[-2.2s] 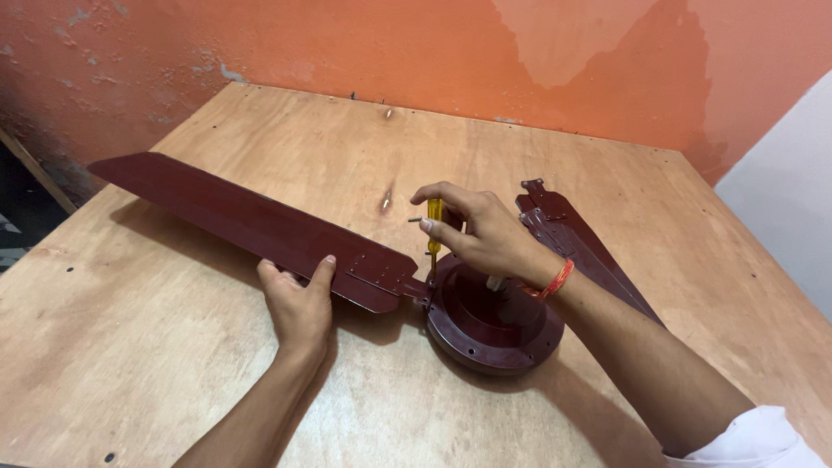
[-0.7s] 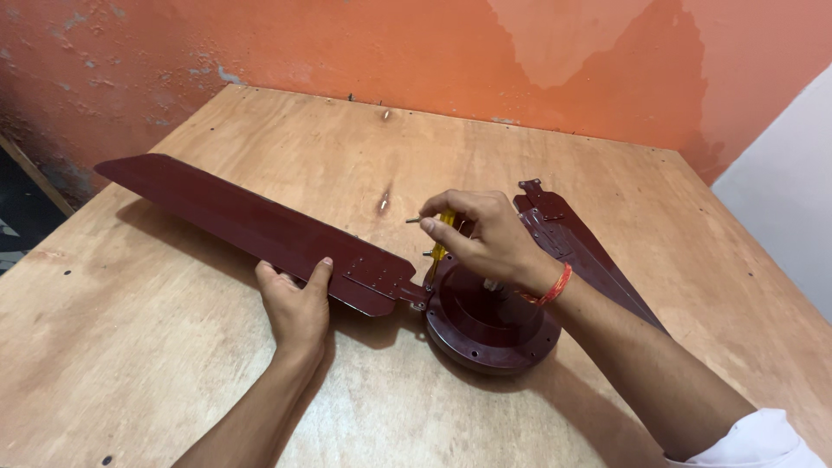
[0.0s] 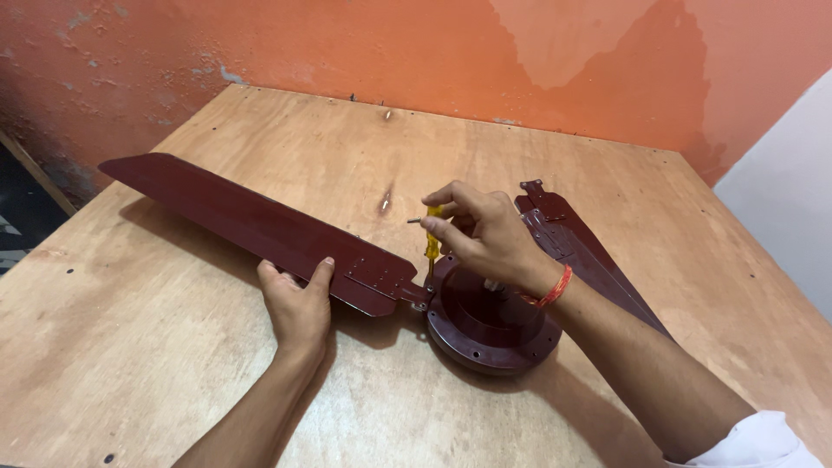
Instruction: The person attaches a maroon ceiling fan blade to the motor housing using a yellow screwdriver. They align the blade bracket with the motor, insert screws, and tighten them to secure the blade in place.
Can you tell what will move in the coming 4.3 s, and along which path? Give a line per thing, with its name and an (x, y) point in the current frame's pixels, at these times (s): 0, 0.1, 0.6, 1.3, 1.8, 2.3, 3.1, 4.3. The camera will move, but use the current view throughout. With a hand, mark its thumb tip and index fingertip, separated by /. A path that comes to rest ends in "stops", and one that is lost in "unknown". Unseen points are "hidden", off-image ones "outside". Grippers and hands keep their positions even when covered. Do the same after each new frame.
yellow screwdriver: (433, 242) (430, 241) (437, 244) (433, 242) (438, 245) (430, 242) (436, 247) (451, 222)
right hand: (431, 223)/(433, 208) (434, 213)/(427, 202) (427, 229)/(451, 217) (431, 224)/(435, 213) (427, 231)/(442, 220) (433, 225)/(426, 191) (421, 238)/(433, 222) (424, 222)/(459, 212)

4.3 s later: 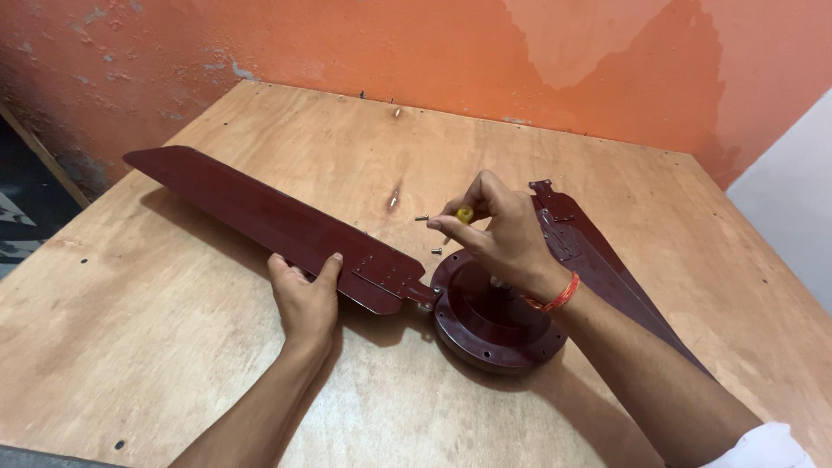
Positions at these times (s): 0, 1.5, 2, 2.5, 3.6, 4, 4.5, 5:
maroon fan blade: (278, 224) (275, 224) (282, 228) (280, 222) (286, 228) (273, 231) (264, 251) (255, 259)
yellow screwdriver: (460, 221) (478, 180) (436, 234) (495, 181) (544, 223) (544, 249) (556, 250) (555, 255)
small metal screw: (437, 251) (437, 251) (449, 220) (462, 187) hidden hidden hidden hidden
left hand: (335, 255)/(307, 245) (332, 253)/(305, 245) (332, 252)/(307, 242) (332, 252)/(307, 242) (333, 253)/(305, 248) (334, 254)/(304, 252) (333, 271)/(303, 267) (337, 292)/(301, 261)
right hand: (433, 220)/(468, 211) (450, 197)/(456, 196) (432, 255)/(435, 250) (469, 191)/(472, 191) (518, 210)/(523, 211) (522, 231)/(528, 230) (536, 232)/(540, 233) (535, 235)/(541, 236)

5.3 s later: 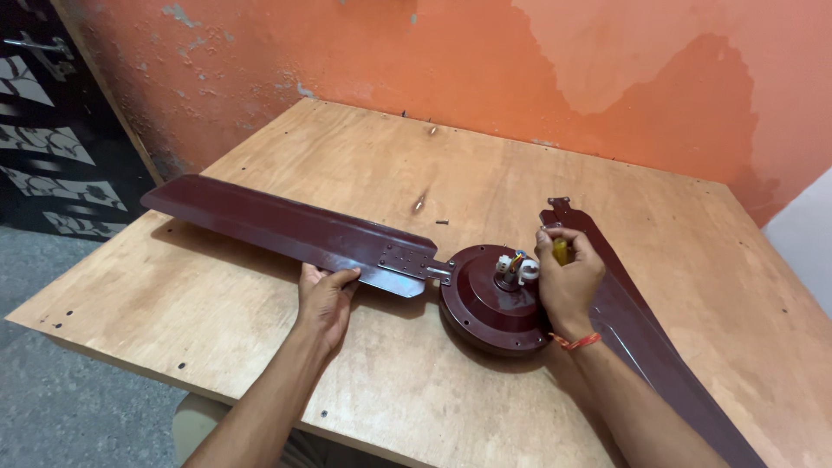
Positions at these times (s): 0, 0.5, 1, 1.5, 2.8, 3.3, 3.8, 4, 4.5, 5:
yellow screwdriver: (562, 252) (507, 248) (442, 280) (437, 283) (441, 282) (439, 280) (449, 274) stops
right hand: (543, 233)/(548, 235) (485, 249)/(482, 237) (464, 282)/(453, 282) (455, 286)/(441, 285) (460, 279)/(455, 277) (455, 281)/(454, 276) (450, 287)/(450, 277) stops

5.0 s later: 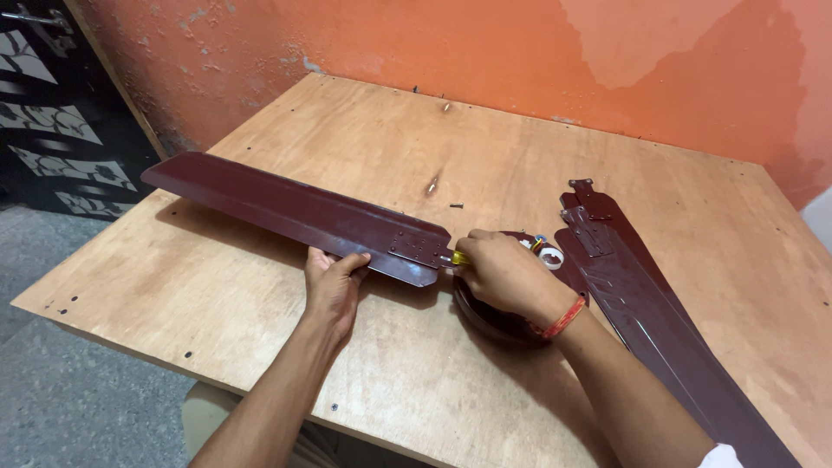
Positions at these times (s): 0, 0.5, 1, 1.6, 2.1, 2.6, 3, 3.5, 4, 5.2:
yellow screwdriver: (460, 259) (457, 258) (455, 256) (456, 255) (480, 240) (488, 226) (477, 230) stops
right hand: (459, 272)/(465, 261) (461, 267)/(467, 260) (458, 266)/(467, 259) (464, 263)/(468, 259) (459, 248)/(469, 238) (488, 210)/(486, 204) (478, 218)/(479, 210) (478, 215)/(479, 198) (478, 215)/(479, 191) (472, 207)/(482, 192)

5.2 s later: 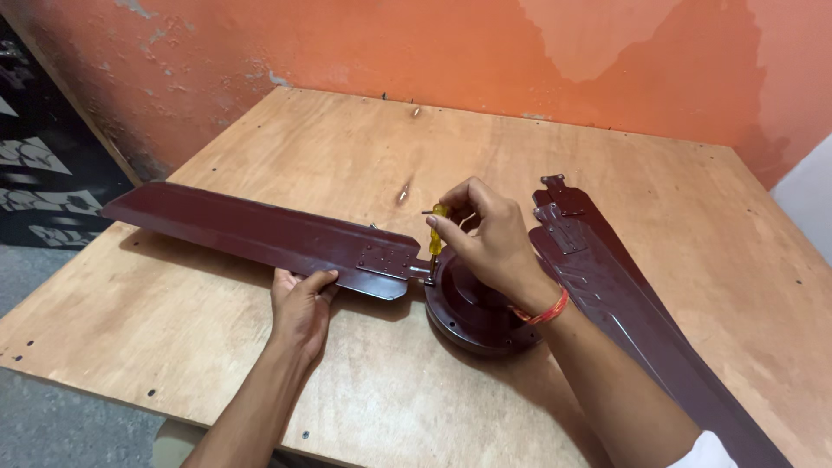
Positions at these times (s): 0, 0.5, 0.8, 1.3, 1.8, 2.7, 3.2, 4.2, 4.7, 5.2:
yellow screwdriver: (435, 241) (437, 241) (430, 239) (433, 239) (435, 241) (426, 243) (434, 245) (434, 242) (430, 247) (448, 219)
right hand: (432, 217)/(442, 201) (435, 217)/(444, 206) (432, 220)/(424, 201) (430, 220)/(427, 201) (430, 220)/(438, 199) (430, 223)/(431, 217) (423, 227)/(441, 213) (424, 229)/(426, 204) (422, 229)/(427, 219) (440, 203)/(456, 200)

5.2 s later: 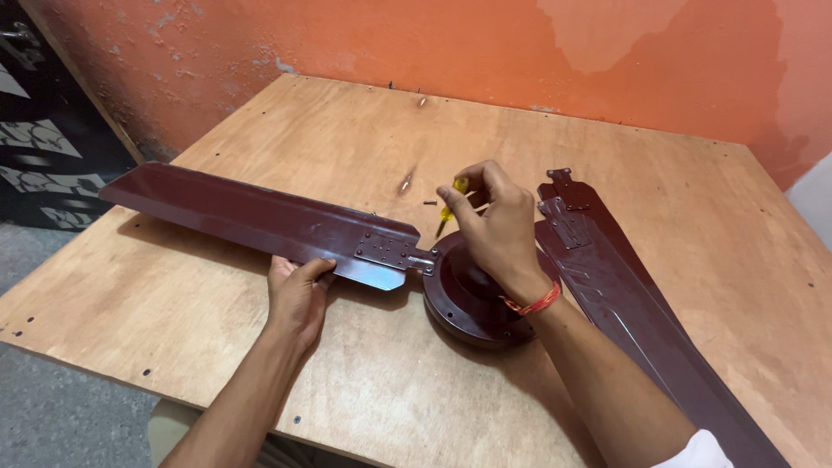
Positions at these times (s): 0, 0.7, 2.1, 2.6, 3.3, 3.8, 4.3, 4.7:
yellow screwdriver: (449, 208) (443, 214) (442, 217) (435, 214) (440, 219) (437, 214) (440, 220) (432, 215)
right hand: (440, 191)/(457, 189) (435, 197)/(443, 180) (428, 202)/(449, 180) (442, 196)/(442, 175) (437, 199)/(448, 191) (445, 193)/(445, 178) (429, 203)/(452, 192) (436, 199)/(437, 185)

